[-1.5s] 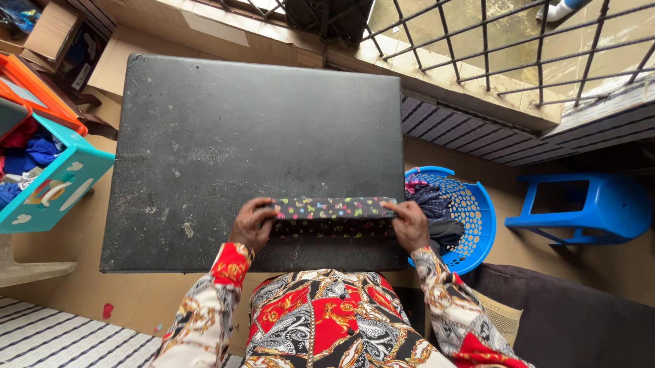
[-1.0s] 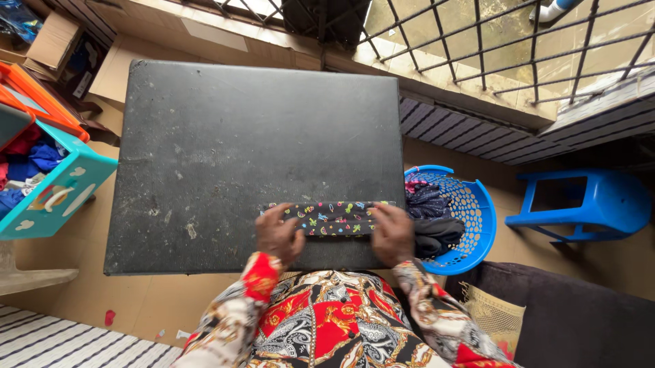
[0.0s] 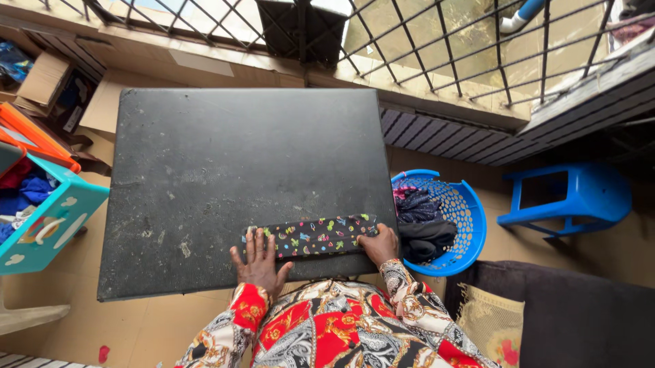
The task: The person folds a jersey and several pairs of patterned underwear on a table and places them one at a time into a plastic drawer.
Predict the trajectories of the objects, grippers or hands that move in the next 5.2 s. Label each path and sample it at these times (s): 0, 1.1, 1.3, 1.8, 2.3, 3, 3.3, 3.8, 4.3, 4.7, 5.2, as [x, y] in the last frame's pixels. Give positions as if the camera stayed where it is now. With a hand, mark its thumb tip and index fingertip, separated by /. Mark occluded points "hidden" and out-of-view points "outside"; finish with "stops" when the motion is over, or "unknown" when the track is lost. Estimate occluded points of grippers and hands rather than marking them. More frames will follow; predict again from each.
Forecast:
black underwear with colorful print: [312, 237] [295, 235] [291, 237] [291, 236] [294, 236] [274, 238] [273, 237] [300, 248] [287, 289] [273, 311] [245, 341]
left hand: [289, 263]/[271, 233] [308, 252]/[307, 230] [310, 262]/[312, 230] [306, 260]/[314, 239] [313, 253]/[313, 239] [276, 269]/[265, 244] [267, 237]/[259, 220] [297, 254]/[285, 248] [291, 278]/[294, 267] [278, 293]/[273, 292] [240, 326]/[239, 322]
right hand: [359, 237]/[376, 228] [321, 250]/[317, 227] [333, 245]/[326, 224] [309, 255]/[317, 220] [332, 238]/[336, 225] [300, 261]/[287, 232] [297, 258]/[280, 228] [308, 253]/[316, 239] [300, 297]/[300, 273] [278, 285]/[280, 272] [242, 308]/[248, 304]

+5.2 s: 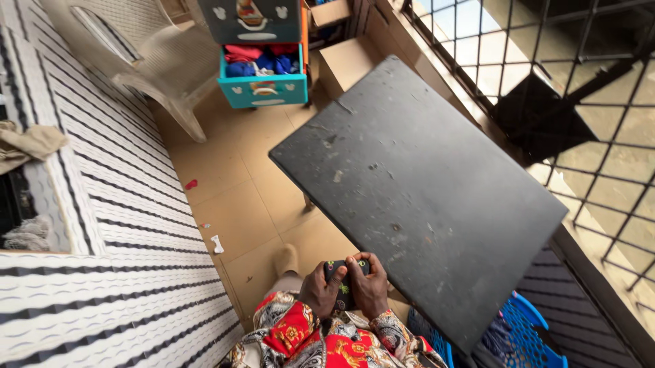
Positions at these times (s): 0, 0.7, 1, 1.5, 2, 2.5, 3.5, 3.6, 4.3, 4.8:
black underwear with colorful print: [345, 281] [237, 167] [214, 143] [228, 105] [240, 93] [249, 90] stops
left hand: [345, 268]/[335, 266] [214, 155]/[225, 151] [199, 128]/[208, 131] [195, 97]/[208, 108] [202, 91]/[212, 99] [194, 86]/[203, 94] [244, 127]/[242, 138] [246, 140]/[249, 150] [297, 225]/[301, 232] [361, 309]/[361, 315]
right hand: [350, 259]/[352, 261] [229, 145]/[239, 132] [208, 121]/[216, 110] [218, 93]/[222, 85] [231, 80]/[239, 77] [236, 83]/[253, 79] [275, 176]/[280, 175] [280, 188]/[285, 186] [313, 264]/[317, 261] [360, 362]/[349, 355]

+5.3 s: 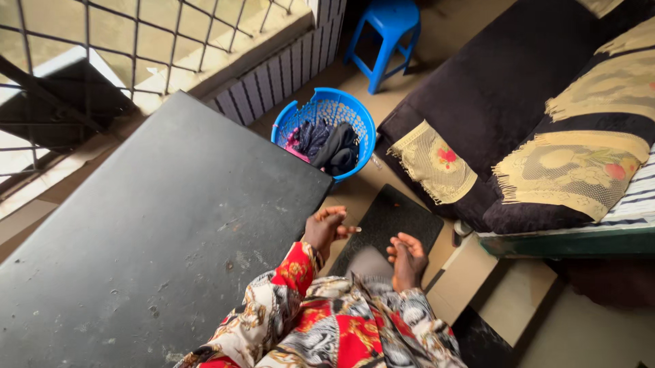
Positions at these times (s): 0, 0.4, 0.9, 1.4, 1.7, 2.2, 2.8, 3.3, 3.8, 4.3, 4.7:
navy striped and dotted garment: [317, 138] [317, 138] [317, 138] [317, 138] [330, 104] [308, 118] [240, 259] [256, 261] [273, 237] [258, 229] [252, 253]
left hand: [343, 217]/[344, 211] [345, 172]/[342, 166] [330, 115]/[318, 104] [326, 118]/[317, 112] [328, 118]/[321, 115] [282, 139]/[304, 129] [278, 258]/[241, 253] [281, 257]/[253, 251] [275, 242]/[278, 240] [228, 226]/[245, 226] [273, 239]/[271, 219]
right hand: [397, 243]/[400, 237] [366, 183]/[365, 180] [331, 132]/[329, 122] [330, 148]/[330, 139] [329, 115]/[335, 117] [347, 146]/[333, 151] [263, 225]/[258, 216] [286, 201]/[275, 197] [311, 151]/[305, 135] [307, 158]/[309, 142] [282, 226]/[272, 216]

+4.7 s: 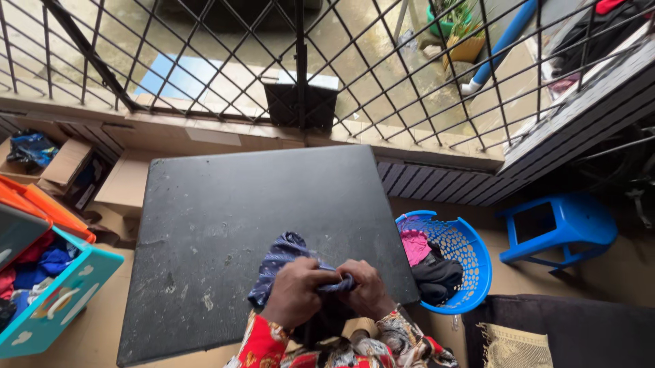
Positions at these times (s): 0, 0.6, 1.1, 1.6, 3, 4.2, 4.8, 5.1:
navy striped and dotted garment: [302, 281] [314, 269] [326, 275] [329, 263] [273, 240] [365, 283] [334, 299] [306, 286]
left hand: [324, 287]/[336, 273] [285, 288]/[313, 299] [287, 274]/[316, 265] [268, 256]/[268, 247] [250, 265]/[256, 250] [318, 317]/[328, 305] [279, 310]/[298, 287] [259, 309]/[251, 315]
right hand: [335, 286]/[336, 272] [382, 263]/[356, 255] [390, 272]/[373, 265] [421, 257]/[417, 251] [387, 273]/[378, 244] [391, 286]/[437, 239] [395, 286]/[415, 249] [375, 293]/[376, 282]

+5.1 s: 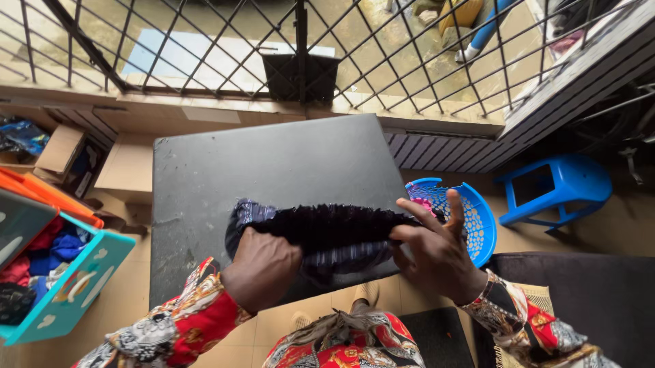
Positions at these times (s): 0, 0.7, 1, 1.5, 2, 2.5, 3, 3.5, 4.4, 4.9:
navy striped and dotted garment: [333, 237] [324, 239] [360, 214] [312, 184] [297, 222] [296, 223] [305, 220] [293, 228] [277, 212] [288, 212]
left hand: [282, 268]/[276, 274] [253, 203]/[263, 184] [288, 215]/[283, 212] [261, 187]/[257, 196] [251, 284]/[245, 283] [247, 278]/[257, 269] [256, 285]/[259, 271] [256, 288]/[260, 276] [224, 235]/[204, 220] [254, 264]/[256, 239]
right hand: [395, 244]/[397, 232] [411, 227]/[423, 214] [419, 183]/[421, 168] [312, 99]/[296, 88] [341, 246]/[345, 220] [346, 278]/[366, 268] [334, 299]/[337, 287] [355, 287]/[351, 286] [333, 236]/[349, 214] [339, 247]/[347, 249]

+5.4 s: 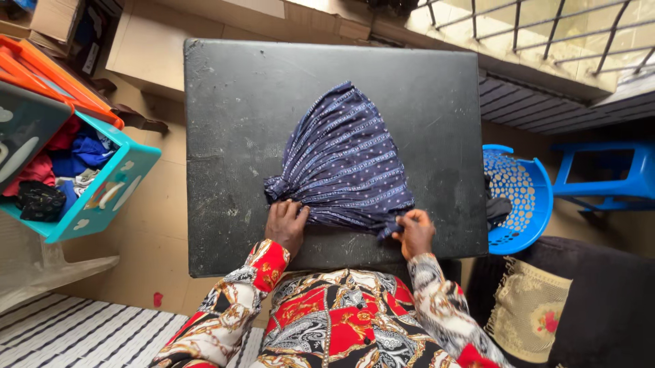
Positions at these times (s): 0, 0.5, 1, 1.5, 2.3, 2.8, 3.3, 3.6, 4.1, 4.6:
navy striped and dotted garment: [345, 167] [331, 179] [313, 160] [323, 173] [319, 183] [314, 190] [327, 192] [343, 189] [347, 189] [353, 190]
left hand: [299, 219]/[305, 206] [289, 228]/[288, 218] [278, 181]/[260, 163] [283, 181]/[278, 170] [291, 206]/[293, 191] [264, 215]/[228, 205] [283, 204]/[263, 206] [321, 200]/[296, 187] [339, 215]/[327, 188] [316, 206]/[300, 196]
right hand: [401, 216]/[406, 214] [407, 176]/[392, 171] [342, 174]/[336, 152] [337, 145]/[314, 122] [339, 203]/[324, 166] [319, 217]/[304, 177] [306, 222]/[304, 189] [309, 225]/[315, 190] [359, 217]/[351, 215] [338, 207]/[337, 190]

